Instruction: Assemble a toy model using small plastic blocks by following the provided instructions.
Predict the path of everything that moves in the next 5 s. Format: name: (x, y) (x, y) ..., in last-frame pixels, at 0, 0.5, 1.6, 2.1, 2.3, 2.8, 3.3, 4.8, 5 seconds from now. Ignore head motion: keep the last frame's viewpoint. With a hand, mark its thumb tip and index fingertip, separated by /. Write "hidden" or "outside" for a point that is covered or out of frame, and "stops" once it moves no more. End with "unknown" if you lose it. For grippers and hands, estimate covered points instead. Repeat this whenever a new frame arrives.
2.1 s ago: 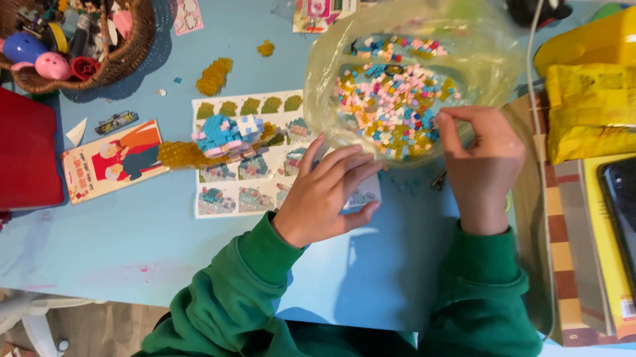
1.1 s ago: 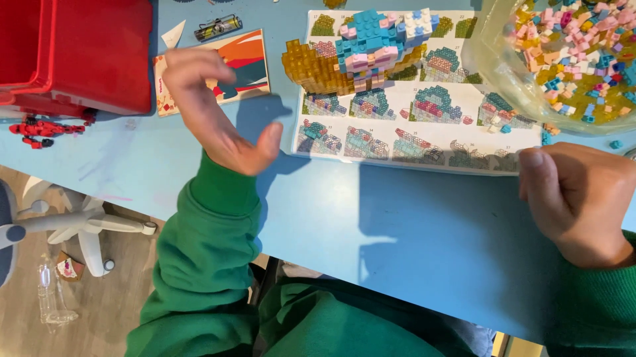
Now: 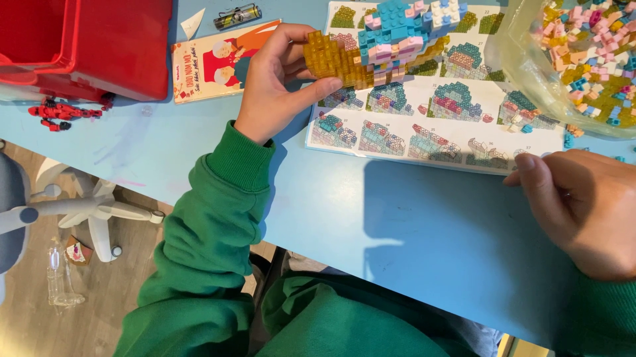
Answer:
blue, pink and gold block model: (383, 47) (383, 46) (384, 46) (418, 56) (417, 56) (410, 74) stops
left hand: (338, 83)/(322, 45) (339, 82)/(313, 49) (341, 81)/(332, 43) (371, 85)/(369, 43) (370, 85)/(370, 41) (328, 70)/(315, 44) (592, 221)/(618, 214) (531, 147)/(547, 132) (548, 119)/(577, 88)
right hand: (523, 162)/(511, 183) (516, 163)/(507, 179) (519, 154)/(507, 175) (548, 140)/(531, 161) (627, 118)/(616, 135) outside outside (588, 94)/(598, 77) (574, 104)/(609, 66)

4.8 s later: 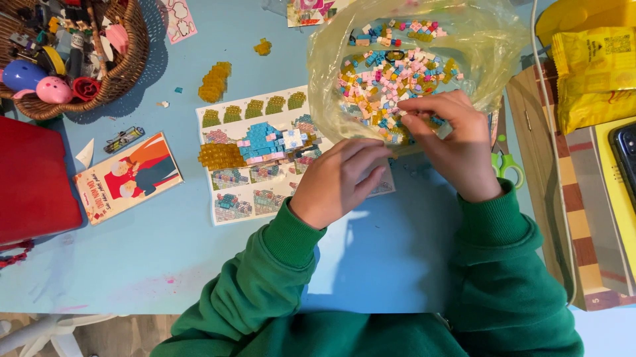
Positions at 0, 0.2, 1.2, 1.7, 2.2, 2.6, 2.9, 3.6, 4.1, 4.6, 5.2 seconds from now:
tiny white block: (401, 112) (393, 125) (366, 136) (353, 141) hidden hidden hidden (375, 148) (382, 151) (385, 154) (384, 157)
left hand: (382, 168)/(388, 153) (377, 149)/(383, 122) (367, 143)/(364, 145) (351, 142)/(361, 142) (396, 186)/(403, 185) (398, 173)/(406, 180) (381, 164)/(391, 167) (378, 156)/(389, 139) (385, 157)/(390, 141) (389, 161)/(391, 145) (385, 162)/(389, 149)
right hand: (403, 116)/(402, 103) (390, 131)/(399, 100) (439, 112)/(434, 104) (419, 111)/(412, 106) (406, 105)/(411, 101) (411, 101)/(419, 102) (412, 112)/(411, 105) (402, 114)/(410, 99) (409, 109)/(404, 102) (422, 105)/(416, 96) (409, 102)/(407, 98)

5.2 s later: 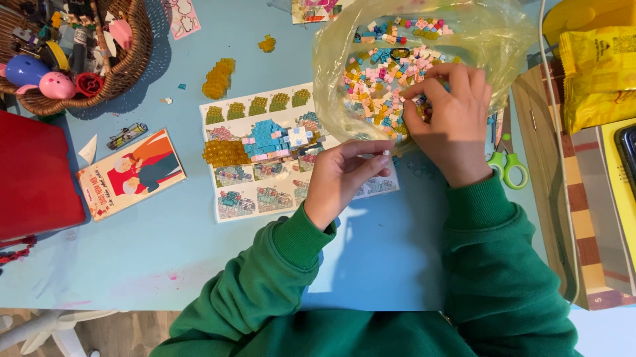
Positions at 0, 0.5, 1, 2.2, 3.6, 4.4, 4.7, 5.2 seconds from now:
tiny white block: (386, 153) (386, 154) (385, 155) (379, 162) (374, 159) (373, 158) (376, 156) (379, 155)
left hand: (387, 159)/(391, 145) (389, 161)/(392, 148) (387, 162)/(391, 149) (374, 164)/(382, 158) (368, 162)/(375, 154) (368, 163)/(374, 154) (370, 161)/(378, 151) (372, 159)/(382, 148)
right hand: (411, 98)/(410, 94) (420, 99)/(423, 90) (419, 84)/(422, 73) (385, 121)/(378, 109) (406, 98)/(402, 92) (401, 100)/(402, 95) (410, 99)/(411, 93) (414, 99)/(417, 95)

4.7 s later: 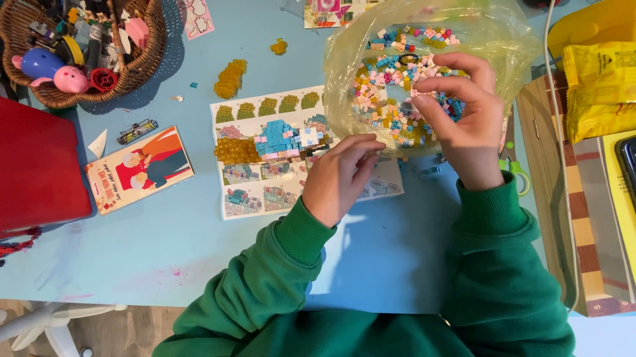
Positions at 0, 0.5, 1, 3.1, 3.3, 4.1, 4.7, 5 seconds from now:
right hand: (414, 95)/(416, 90) (417, 96)/(421, 92) (399, 103)/(394, 90) unknown

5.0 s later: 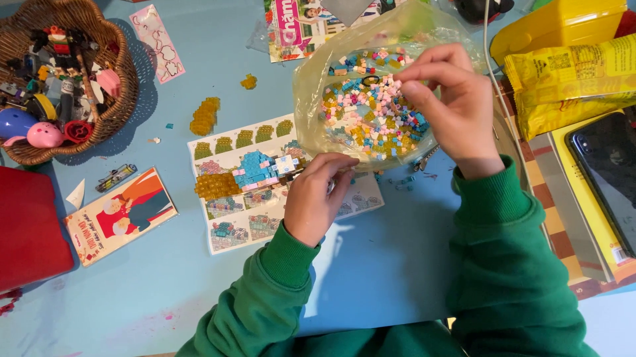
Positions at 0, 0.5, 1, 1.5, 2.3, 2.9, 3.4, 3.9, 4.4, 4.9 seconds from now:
left hand: (348, 172)/(355, 162) (357, 172)/(365, 163) (359, 175)/(367, 164) (363, 177)/(369, 165) (358, 176)/(367, 166) stops
right hand: (403, 82)/(398, 75) (422, 132)/(421, 115) (431, 145)/(431, 142) (447, 121)/(441, 108) (440, 94)/(436, 87) (420, 102)/(422, 98) (450, 101)/(441, 92) (422, 106)/(417, 87) (413, 125)/(401, 108) (402, 110)/(398, 102)

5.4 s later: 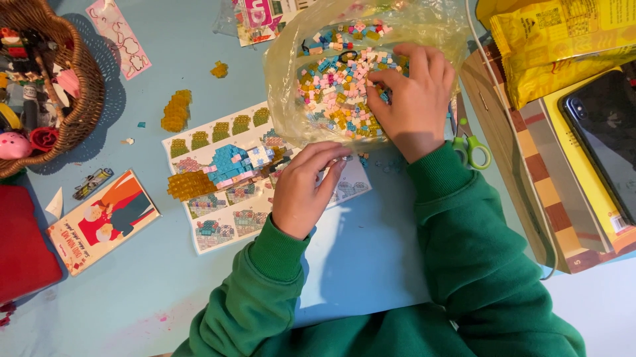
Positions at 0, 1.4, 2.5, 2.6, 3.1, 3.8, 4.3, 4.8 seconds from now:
tiny white block: (345, 158) (334, 146) (336, 154) (337, 154) (337, 148) (331, 148) stops
left hand: (338, 162)/(349, 150) (331, 150)/(335, 137) (328, 156)/(335, 144) (330, 156)/(336, 144) (332, 155)/(336, 139) (329, 156)/(326, 134) (326, 156)/(323, 139) (329, 158)/(318, 138)
right hand: (372, 83)/(376, 76) (342, 144)/(336, 145) (345, 150)/(343, 146) (348, 149)/(346, 144) (349, 144)/(347, 141) stops

